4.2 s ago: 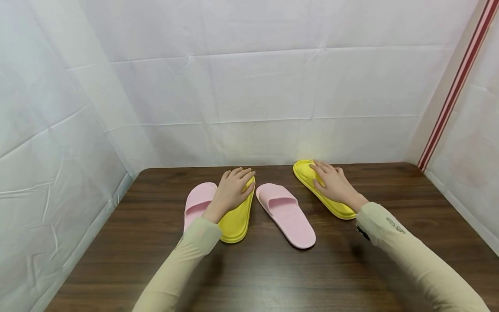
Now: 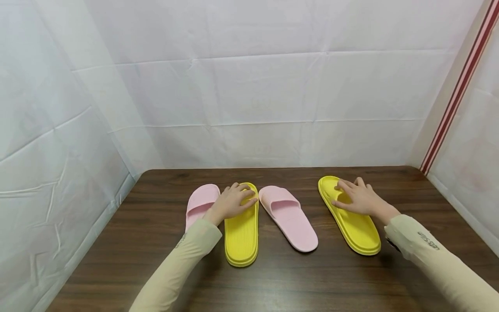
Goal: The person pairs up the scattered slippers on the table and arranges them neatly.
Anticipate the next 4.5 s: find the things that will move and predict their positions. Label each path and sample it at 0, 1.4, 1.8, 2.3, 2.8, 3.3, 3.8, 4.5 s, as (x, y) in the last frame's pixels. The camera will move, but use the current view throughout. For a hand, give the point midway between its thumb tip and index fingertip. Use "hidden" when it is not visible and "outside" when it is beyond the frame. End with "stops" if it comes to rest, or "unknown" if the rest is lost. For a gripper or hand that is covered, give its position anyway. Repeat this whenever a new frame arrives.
yellow slipper: (242, 223) (242, 226) (244, 227) (248, 226) (253, 225) (268, 224) (288, 226) (318, 228)
yellow slipper: (349, 214) (354, 218) (358, 220) (362, 224) (366, 227) (369, 229) (372, 230) (375, 232)
left hand: (252, 196) (254, 201) (255, 200) (257, 199) (262, 196) (275, 193) (297, 196) (320, 199)
right hand: (325, 194) (329, 197) (333, 199) (337, 202) (340, 204) (343, 205) (345, 206) (348, 207)

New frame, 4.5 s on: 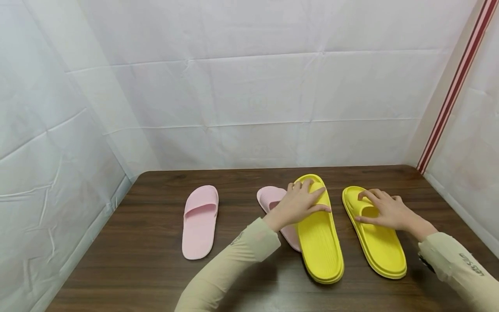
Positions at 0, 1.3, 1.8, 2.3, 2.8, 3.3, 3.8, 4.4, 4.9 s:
yellow slipper: (317, 228) (336, 232) (335, 233) (335, 234) (334, 234) (333, 232) (329, 227) (326, 223) (327, 223)
yellow slipper: (374, 231) (378, 231) (377, 231) (378, 232) (378, 231) (376, 230) (367, 224) (364, 222) (364, 222)
left hand: (319, 199) (336, 204) (336, 205) (325, 209) (322, 212) (322, 211) (317, 206) (315, 201) (311, 204)
right hand: (347, 206) (350, 206) (351, 205) (353, 206) (359, 211) (360, 211) (352, 208) stops

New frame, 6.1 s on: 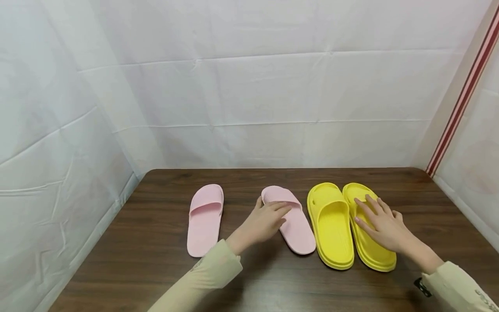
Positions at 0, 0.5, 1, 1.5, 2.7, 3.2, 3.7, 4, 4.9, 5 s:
pink slipper: (205, 220) (205, 220) (205, 220) (205, 220) (205, 220) (205, 220) (206, 221) (211, 222) (221, 225) (224, 226)
left hand: (283, 211) (261, 209) (239, 207) (222, 202) (212, 201) (213, 202) (213, 203) (217, 206) (227, 210) (229, 211)
right hand: (345, 206) (330, 206) (315, 206) (302, 209) (282, 201) (278, 204) (275, 203) (275, 205) stops

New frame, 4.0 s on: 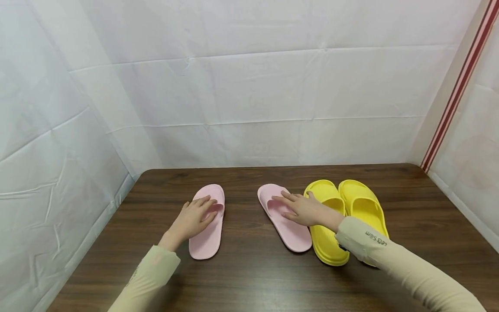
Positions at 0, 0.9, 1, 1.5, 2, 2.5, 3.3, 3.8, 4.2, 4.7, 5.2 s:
pink slipper: (207, 222) (218, 224) (221, 225) (227, 225) (234, 225) (241, 227) (247, 227) (250, 226) stops
left hand: (213, 205) (223, 209) (226, 210) (233, 211) (241, 212) (247, 213) (253, 213) (256, 212) stops

